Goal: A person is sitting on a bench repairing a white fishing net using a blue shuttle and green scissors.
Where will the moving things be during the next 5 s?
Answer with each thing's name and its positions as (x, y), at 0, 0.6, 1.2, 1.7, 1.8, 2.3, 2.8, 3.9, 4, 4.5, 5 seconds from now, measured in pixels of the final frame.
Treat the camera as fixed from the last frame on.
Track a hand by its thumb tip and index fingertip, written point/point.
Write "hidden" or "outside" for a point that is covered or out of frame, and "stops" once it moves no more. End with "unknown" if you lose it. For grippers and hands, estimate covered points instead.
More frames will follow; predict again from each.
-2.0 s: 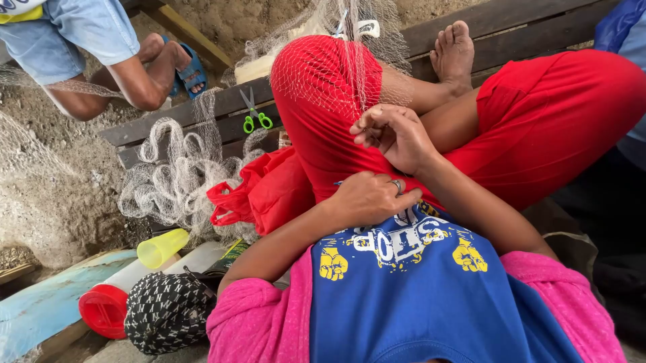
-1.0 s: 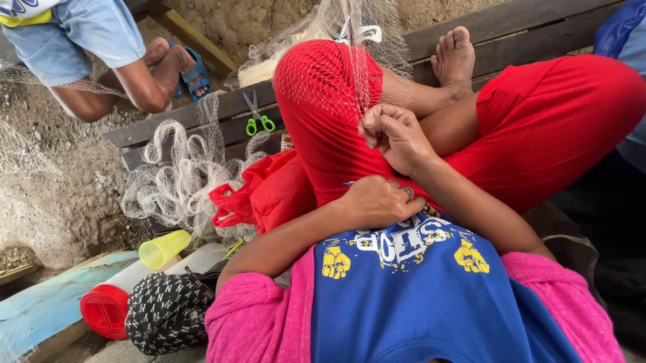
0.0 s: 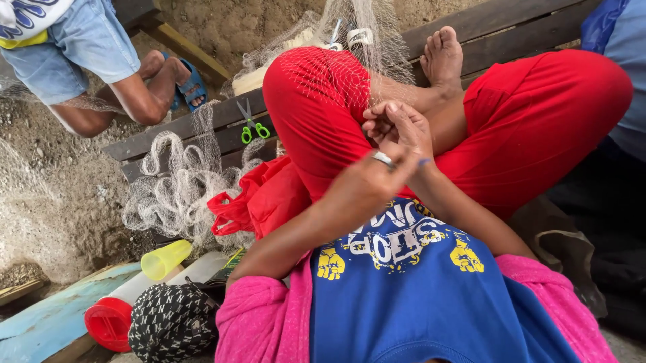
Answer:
white fishing net: (358, 67) (360, 67) (362, 65) (354, 65) (355, 63) (357, 65) (355, 64) (360, 67) (358, 67) (376, 60) (372, 62)
blue netting shuttle: (404, 164) (352, 126) (360, 124) (369, 121) (372, 119) (371, 119) (359, 114) (313, 158) (323, 161) (314, 168) (328, 174)
left hand: (394, 169)/(417, 152) (342, 129)/(354, 121) (353, 129)/(361, 119) (368, 126)/(372, 113) (363, 127)/(374, 110) (359, 117)/(374, 111) (369, 113)/(363, 105) (388, 167)/(382, 167) (395, 178)/(388, 180) (384, 180)/(389, 181) (396, 185)/(402, 187)
right hand: (390, 107)/(378, 111) (384, 111)/(370, 113) (382, 113)/(367, 113) (375, 122)/(366, 120) (377, 122)/(367, 118) (375, 120)/(368, 116) (374, 118)/(369, 120) (373, 125)/(365, 132) (373, 124)/(364, 131) (397, 122)/(396, 116) (404, 123)/(393, 108)

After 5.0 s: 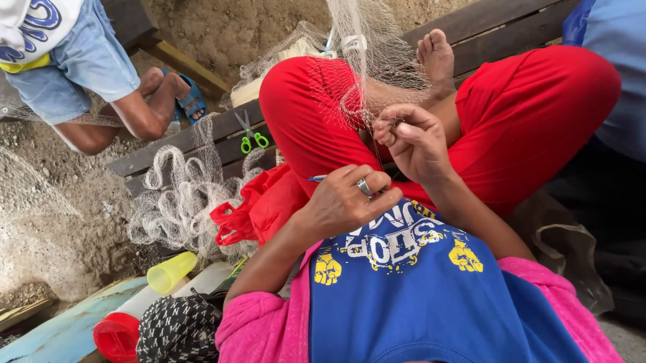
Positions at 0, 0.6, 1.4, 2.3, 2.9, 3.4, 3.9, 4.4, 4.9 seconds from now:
white fishing net: (363, 69) (369, 66) (369, 62) (377, 64) (376, 63) stops
blue netting shuttle: (325, 179) (350, 179) (273, 261) (361, 129) (329, 142) (342, 169) (300, 263) (237, 317) (220, 293)
left hand: (392, 187)/(399, 189) (402, 193)/(404, 192) (247, 299)/(250, 318) (375, 131)/(372, 119) (371, 133)/(363, 139) (358, 175)/(364, 170) (305, 278)/(323, 261) (253, 324)/(262, 311) (201, 358)/(216, 357)
right hand: (398, 126)/(387, 112) (404, 94)/(403, 94) (406, 91)/(402, 96) (420, 95)/(416, 95) (416, 104)/(413, 100) (421, 97)/(418, 95) (423, 86)/(420, 86) (418, 84)/(415, 91) (413, 85)/(410, 92)

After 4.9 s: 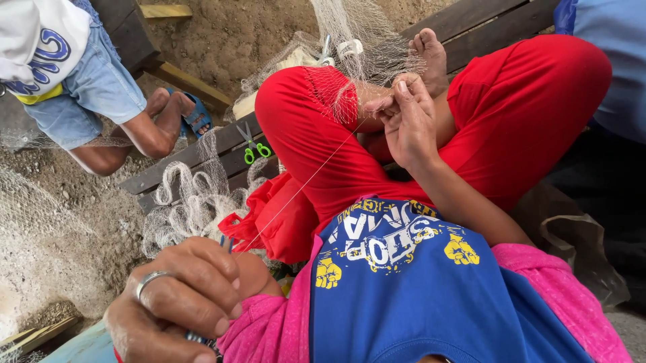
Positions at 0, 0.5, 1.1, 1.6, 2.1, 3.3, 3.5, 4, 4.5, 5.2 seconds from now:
white fishing net: (357, 65) (357, 64) (312, 86) (307, 89) (324, 62) (345, 52) (285, 87) (274, 107) (261, 113) (280, 106)
blue netting shuttle: (210, 294) (196, 306) (166, 343) outside (148, 284) (289, 119) (225, 177) (252, 172) (216, 174) (211, 195)
left hand: (191, 356)/(209, 355) outside outside outside outside (277, 92)/(288, 103) (207, 160)/(209, 157) (246, 150)/(246, 148) (211, 152)/(212, 152) (232, 181)/(226, 173)
right hand: (400, 83)/(397, 90) (391, 86)/(390, 90) (334, 159)/(329, 140) (324, 170)/(323, 137) (341, 139)/(348, 117) (401, 77)/(400, 79) (349, 107)/(353, 110) (313, 121)/(312, 117) (307, 121)/(309, 122) (313, 118)/(312, 121)

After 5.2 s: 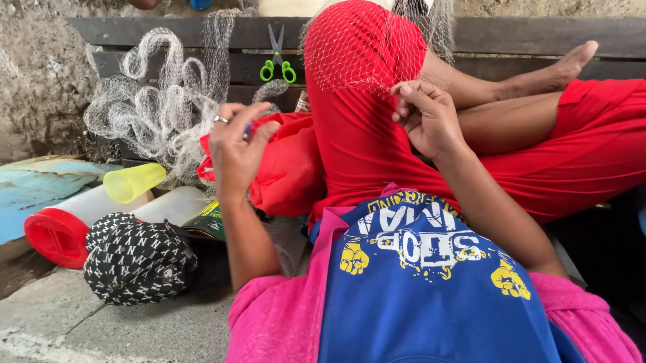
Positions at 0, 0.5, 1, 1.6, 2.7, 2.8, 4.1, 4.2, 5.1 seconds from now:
white fishing net: (368, 48) (377, 53) (393, 59) (392, 51) (396, 51) (400, 53) (414, 65) stops
blue netting shuttle: (246, 133) (288, 210) (299, 199) (372, 151) (360, 166) stops
green-handled scissors: (278, 57) (278, 57) (278, 57) (278, 57) (283, 55) (283, 54) (384, 148) stops
left hand: (277, 125)/(270, 108) (323, 202)/(334, 200) (326, 187)/(326, 186) (382, 158)/(377, 131) (280, 71)/(270, 50) (285, 68)/(281, 56) (369, 165)/(378, 139) (369, 164)/(378, 137) (375, 164)/(385, 141)
right hand: (401, 88)/(396, 89) (379, 118)/(383, 104) (391, 115)/(395, 110) (419, 91)/(415, 89) (417, 104)/(410, 109) (418, 105)/(413, 109) (413, 116)/(406, 119) (412, 116)/(406, 119) (409, 119)/(406, 121)

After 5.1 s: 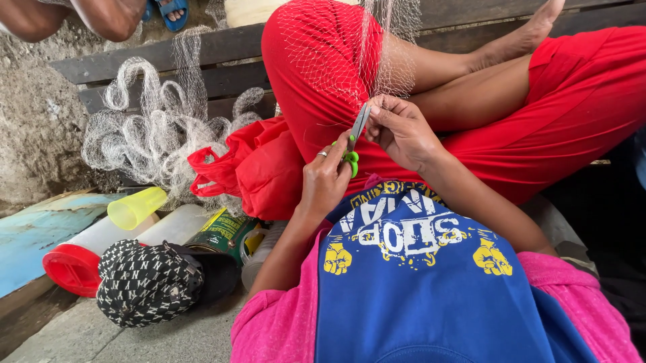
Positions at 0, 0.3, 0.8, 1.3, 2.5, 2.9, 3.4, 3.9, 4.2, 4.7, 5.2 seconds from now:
white fishing net: (365, 52) (366, 53) (391, 30) (412, 29) (401, 56) (401, 57) (394, 64) (429, 62) (432, 62) (445, 59) (436, 60)
green-handled scissors: (352, 139) (348, 142) (332, 209) (221, 80) (242, 83) stops
left hand: (347, 158)/(351, 134) (346, 161)/(348, 137) (331, 226)/(348, 202) (234, 90)/(219, 80) (300, 78)/(300, 75) (313, 90)/(312, 92) (321, 100)/(322, 100) (398, 117)/(398, 116) (390, 125)/(384, 125) (410, 106)/(419, 100) (369, 94)/(374, 88)
right hand: (369, 108)/(367, 111) (371, 107)/(366, 110) (399, 74)/(392, 71) (411, 66)/(407, 61) (440, 86)/(426, 85) (441, 85)/(429, 84) (401, 111)/(393, 104) (411, 106)/(399, 106) (432, 88)/(420, 88) (443, 95)/(429, 93) (448, 88)/(434, 84)

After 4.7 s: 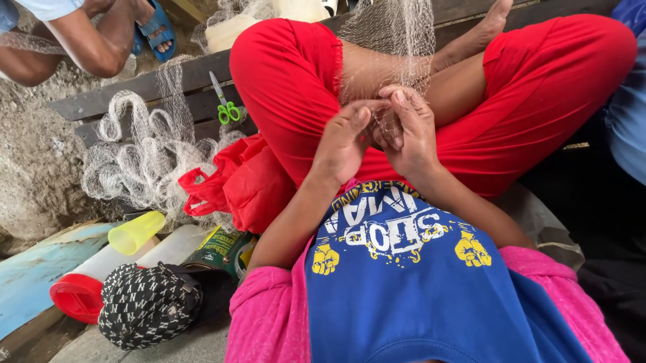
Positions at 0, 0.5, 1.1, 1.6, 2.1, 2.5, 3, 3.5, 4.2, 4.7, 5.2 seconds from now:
white fishing net: (396, 61) (389, 63) (349, 68) (333, 68) (321, 74) (314, 83) (326, 85) (341, 84) (248, 86) (273, 70) (293, 67)
left hand: (371, 108)/(380, 101) (331, 100)/(336, 95) (272, 117)/(268, 106) (220, 131)/(194, 105) (211, 137)/(156, 113) (205, 148)/(153, 128) (234, 157)/(179, 131) (258, 140)/(209, 109) (101, 169)/(31, 199) (178, 145)/(130, 142) (196, 136)/(146, 124)
right hand: (398, 94)/(385, 93) (405, 87)/(393, 85) (419, 86)/(418, 83) (419, 82)/(420, 77) (401, 102)/(402, 94) (397, 105)/(398, 99) (434, 100)/(440, 103) (516, 98)/(453, 91) (374, 115)/(373, 122) (391, 99)/(389, 103) (441, 72)/(436, 71)

